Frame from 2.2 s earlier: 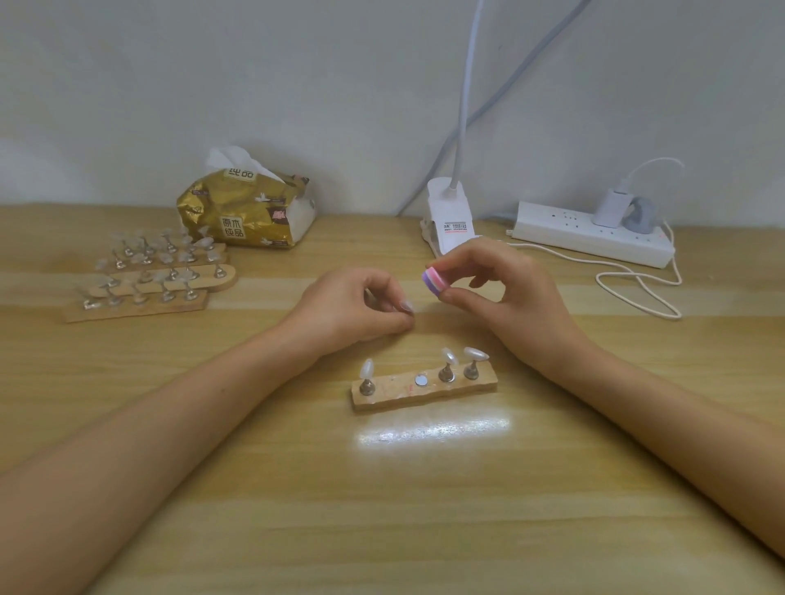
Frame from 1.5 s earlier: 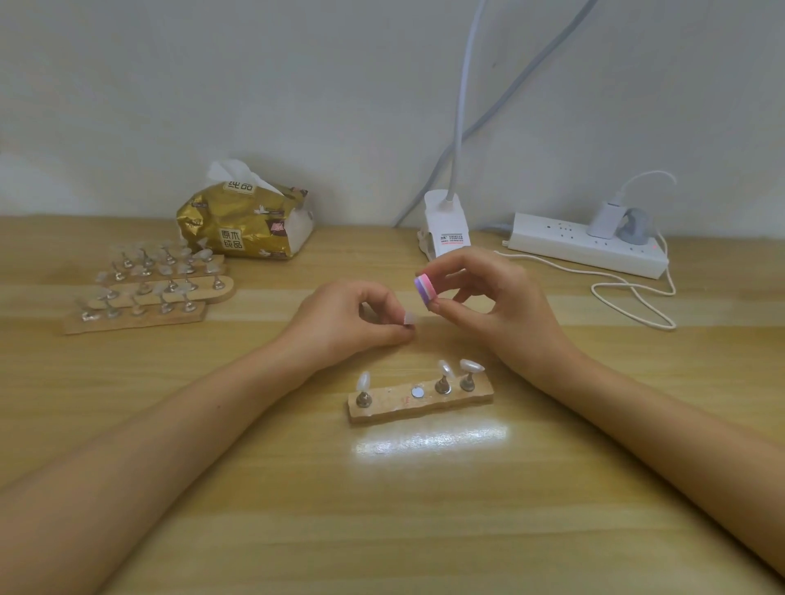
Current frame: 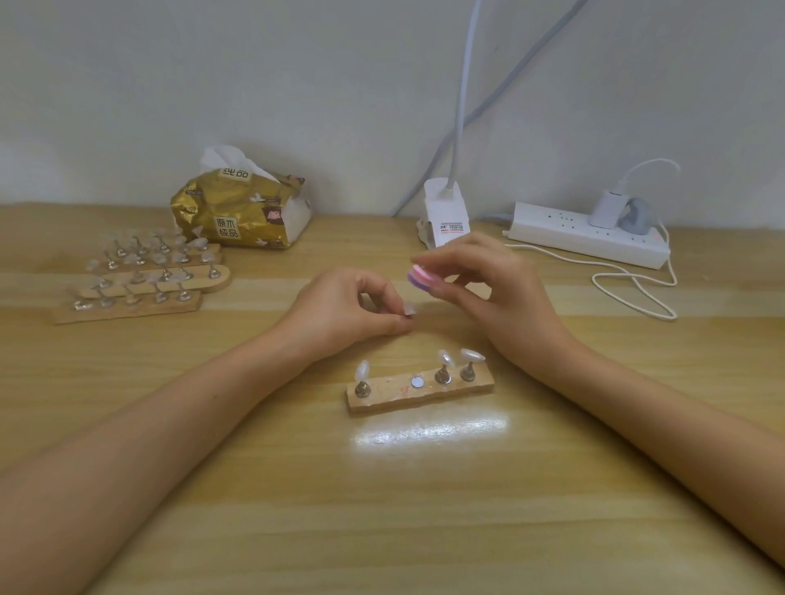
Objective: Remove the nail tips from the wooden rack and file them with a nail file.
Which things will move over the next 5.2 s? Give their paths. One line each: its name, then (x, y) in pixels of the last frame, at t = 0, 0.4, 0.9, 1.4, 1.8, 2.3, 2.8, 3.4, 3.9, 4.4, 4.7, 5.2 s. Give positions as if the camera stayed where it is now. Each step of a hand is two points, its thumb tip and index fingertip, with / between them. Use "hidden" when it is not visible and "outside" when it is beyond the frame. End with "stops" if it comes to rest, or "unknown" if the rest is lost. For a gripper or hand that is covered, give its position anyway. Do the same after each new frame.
pink and purple nail buffer: (422, 278) (420, 297) (423, 289) (413, 302) (420, 293) (428, 283) (434, 282) (423, 293) (423, 289) (426, 288) (418, 298) (438, 287)
clear nail tip on metal stand: (407, 312) (408, 309) (407, 308) (406, 312) (409, 310) (408, 311) (405, 314) (410, 311) (412, 311) (411, 312) (408, 310) (413, 284)
left hand: (418, 323)/(404, 323) (418, 323)/(402, 322) (418, 323)/(404, 320) (417, 323)/(404, 320) (418, 323)/(405, 321) (417, 323)/(414, 313) (414, 330)/(414, 316) (423, 322)/(404, 318) (424, 321)/(407, 318) (423, 322)/(405, 320) (423, 322)/(405, 319) (435, 302)/(415, 290)
right hand: (425, 285)/(416, 271) (426, 302)/(415, 289) (424, 298)/(422, 291) (421, 306)/(421, 297) (422, 300)/(422, 292) (435, 299)/(426, 276) (435, 298)/(434, 274) (424, 308)/(425, 289) (425, 307)/(424, 287) (427, 307)/(431, 286) (422, 312)/(426, 291) (439, 302)/(439, 279)

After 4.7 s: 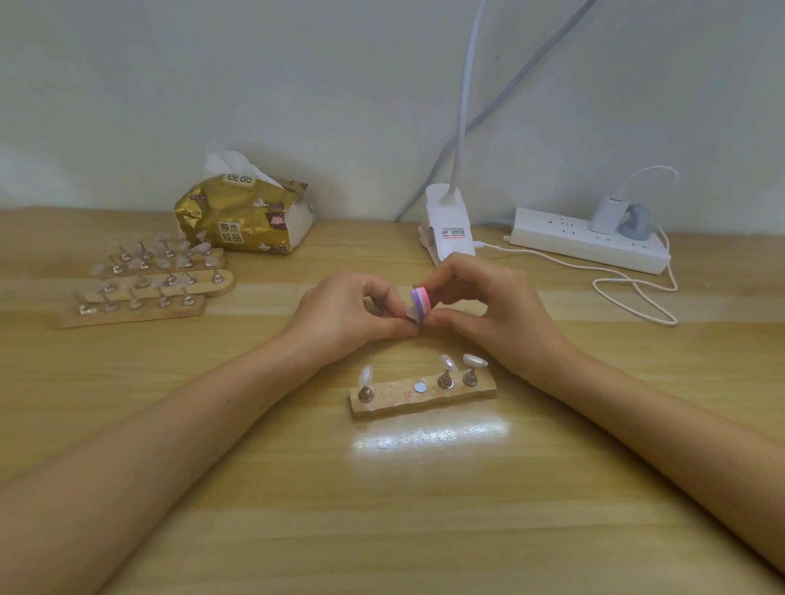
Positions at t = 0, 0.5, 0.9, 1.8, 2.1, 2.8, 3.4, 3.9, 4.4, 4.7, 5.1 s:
pink and purple nail buffer: (421, 303) (440, 292) (435, 297) (435, 296) (441, 282) (426, 305) (424, 300) (419, 307) stops
clear nail tip on metal stand: (411, 315) (416, 290) (425, 373) (417, 379) stops
clear nail tip on metal stand: (446, 373) (446, 373) (446, 373) (443, 374) (451, 339) (417, 321) stops
left hand: (426, 327)/(408, 325) (438, 308)/(418, 296) (434, 384)/(426, 380) (454, 382)/(448, 375) (472, 339)/(465, 334) (424, 334)/(413, 328) stops
right hand: (425, 317)/(428, 297) (441, 308)/(442, 285) (439, 312)/(436, 288) (439, 309)/(436, 287) (442, 303)/(441, 280) (427, 316)/(427, 298) (427, 314)/(420, 296) (424, 311)/(422, 301) stops

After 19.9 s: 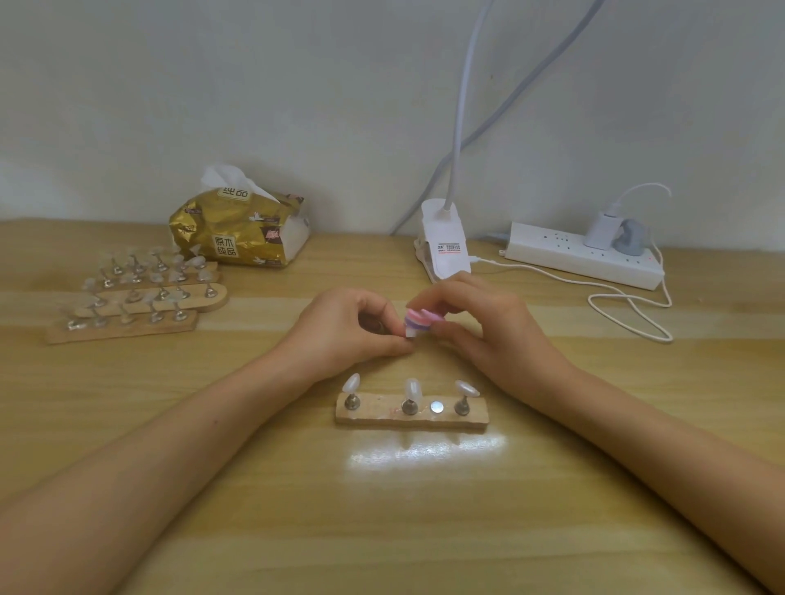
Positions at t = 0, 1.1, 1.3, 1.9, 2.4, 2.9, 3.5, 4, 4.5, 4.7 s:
clear nail tip on metal stand: (410, 332) (409, 334) (410, 334) (404, 338) (400, 339) (460, 397) (441, 391) stops
clear nail tip on metal stand: (465, 397) (465, 397) (465, 397) (465, 397) (465, 397) (465, 397) (465, 397) (470, 402) (386, 327) (391, 337)
left hand: (418, 346)/(408, 343) (418, 348)/(408, 343) (418, 346)/(408, 342) (403, 353)/(412, 333) (405, 358)/(416, 349) (480, 410)/(464, 400) (451, 404)/(442, 391) (468, 409)/(468, 406) (389, 343)/(386, 334) (392, 352)/(389, 342)
right hand: (431, 324)/(414, 313) (429, 317)/(429, 316) (423, 324)/(425, 325) (429, 329)/(424, 325) (442, 335)/(421, 326) (440, 334)/(422, 326) (438, 333)/(418, 323) (434, 334)/(419, 326) (431, 311)/(429, 306) (405, 316)/(413, 311)

